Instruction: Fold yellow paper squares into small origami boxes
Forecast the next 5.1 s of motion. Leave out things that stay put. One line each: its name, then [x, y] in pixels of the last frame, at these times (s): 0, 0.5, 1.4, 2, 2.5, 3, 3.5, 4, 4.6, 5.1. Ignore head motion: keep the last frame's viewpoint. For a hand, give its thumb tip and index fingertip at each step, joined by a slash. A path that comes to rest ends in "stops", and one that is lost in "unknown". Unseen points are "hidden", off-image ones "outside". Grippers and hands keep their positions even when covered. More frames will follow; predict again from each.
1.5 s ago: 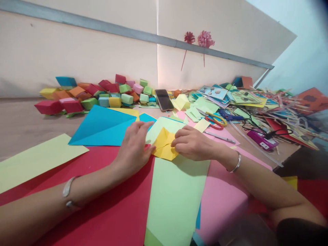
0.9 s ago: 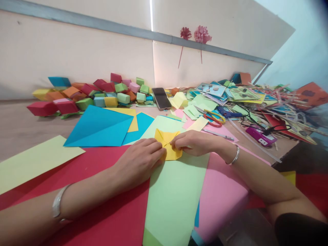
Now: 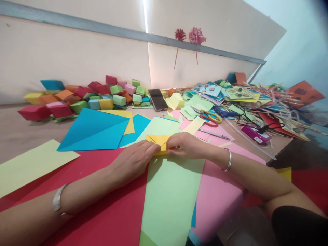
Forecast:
yellow folded origami paper: [161, 145] [160, 143] [160, 142] [158, 136] [158, 133] [157, 133] [157, 141] [160, 135] [147, 136] [157, 146]
left hand: [153, 151]/[157, 154] [153, 141]/[153, 138] [152, 140]/[149, 130] [150, 136]/[148, 127] [158, 137]/[153, 130] [155, 137]/[153, 132] [158, 143]/[153, 145] [148, 130]/[150, 127] [153, 137]/[161, 131] [152, 146]/[159, 133]
right hand: [168, 153]/[172, 155] [171, 143]/[172, 145] [170, 143]/[171, 144] [167, 139]/[171, 138] [169, 136]/[165, 121] [164, 137]/[164, 133] [163, 144]/[163, 141] [171, 138]/[168, 134] [169, 149]/[160, 156] [168, 148]/[161, 145]

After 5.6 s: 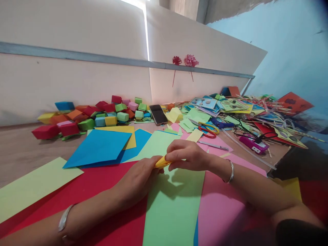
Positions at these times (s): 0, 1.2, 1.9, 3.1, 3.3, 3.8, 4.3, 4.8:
yellow folded origami paper: [162, 163] [169, 165] [160, 170] [166, 164] [164, 165] [159, 179] [159, 193] [162, 187]
left hand: [160, 168]/[165, 164] [165, 172]/[165, 183] [157, 165]/[158, 170] [154, 165]/[157, 167] [154, 167]/[157, 170] [157, 167]/[161, 170] [161, 170]/[159, 177] [163, 166]/[158, 174]
right hand: [167, 169]/[167, 164] [175, 145]/[179, 153] [167, 162]/[169, 161] [163, 167]/[165, 167] [161, 169]/[165, 168] [161, 174]/[166, 174] [162, 173]/[167, 180] [160, 169]/[176, 174]

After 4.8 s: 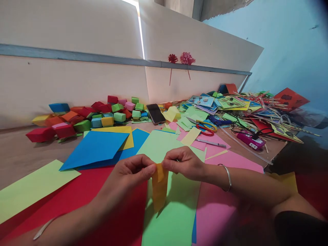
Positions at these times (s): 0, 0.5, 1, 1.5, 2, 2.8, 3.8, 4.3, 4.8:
yellow folded origami paper: [159, 186] [159, 165] [162, 158] [160, 157] [158, 155] [164, 158] [160, 171] [161, 165] [161, 164]
left hand: [160, 165]/[156, 173] [156, 165]/[156, 169] [156, 162]/[168, 163] [158, 163]/[163, 157] [158, 162]/[163, 161] [162, 167]/[166, 166] [157, 168]/[157, 179] [147, 167]/[152, 171] [156, 166]/[154, 175]
right hand: [156, 168]/[174, 172] [163, 163]/[161, 164] [166, 172]/[170, 176] [159, 160]/[163, 156] [161, 162]/[160, 149] [164, 159]/[168, 163] [163, 158]/[165, 162] [165, 154]/[167, 160] [165, 154]/[168, 156]

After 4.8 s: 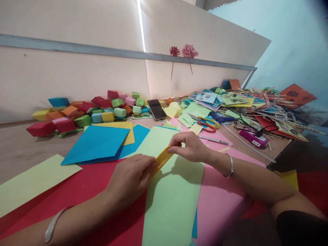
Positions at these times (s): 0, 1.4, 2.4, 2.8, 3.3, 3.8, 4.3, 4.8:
yellow folded origami paper: [161, 161] [167, 179] [163, 155] [162, 159] [159, 160] [164, 157] [162, 158] [161, 155]
left hand: [157, 162]/[155, 171] [159, 157]/[154, 170] [155, 150]/[149, 163] [154, 159]/[152, 162] [157, 175]/[155, 168] [158, 177]/[156, 165] [155, 168]/[153, 172] [147, 154]/[151, 157]
right hand: [166, 150]/[169, 152] [154, 174]/[173, 175] [166, 149]/[176, 149] [167, 148]/[171, 150] [164, 167]/[165, 170] [180, 155]/[179, 158] [176, 153]/[174, 156] [171, 151]/[171, 150]

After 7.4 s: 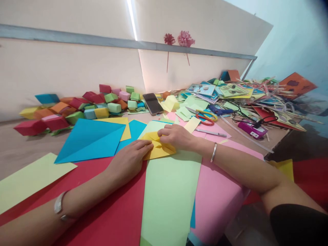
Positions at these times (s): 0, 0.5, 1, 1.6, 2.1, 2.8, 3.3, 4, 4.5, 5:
yellow folded origami paper: [158, 146] [160, 145] [160, 145] [158, 141] [155, 143] [155, 142] [154, 144] [155, 143] [152, 143] [159, 145]
left hand: [142, 152]/[153, 146] [140, 152]/[151, 147] [139, 151]/[149, 147] [151, 151]/[151, 151] [146, 147]/[144, 142] [144, 157]/[152, 154] [128, 163]/[131, 174] [159, 166]/[157, 157] [149, 159]/[139, 164] [149, 152]/[152, 148]
right hand: [163, 137]/[165, 141] [182, 128]/[179, 132] [181, 147]/[183, 152] [172, 147]/[173, 150] [163, 144]/[166, 140] [168, 152]/[171, 158] [183, 153]/[183, 160] [179, 153]/[182, 158] [167, 145]/[166, 143] [152, 172]/[158, 168]

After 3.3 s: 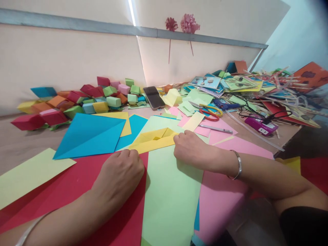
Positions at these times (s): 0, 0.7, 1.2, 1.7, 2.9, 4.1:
left hand: [128, 160]/[132, 171] [161, 163]/[159, 153] [151, 156]/[140, 161] [150, 148]/[153, 144] [158, 155]/[152, 158] [144, 160]/[146, 164]
right hand: [186, 149]/[186, 157] [181, 149]/[185, 155] [169, 141]/[168, 139] [154, 170]/[159, 165] [164, 153]/[164, 153] [185, 152]/[186, 159]

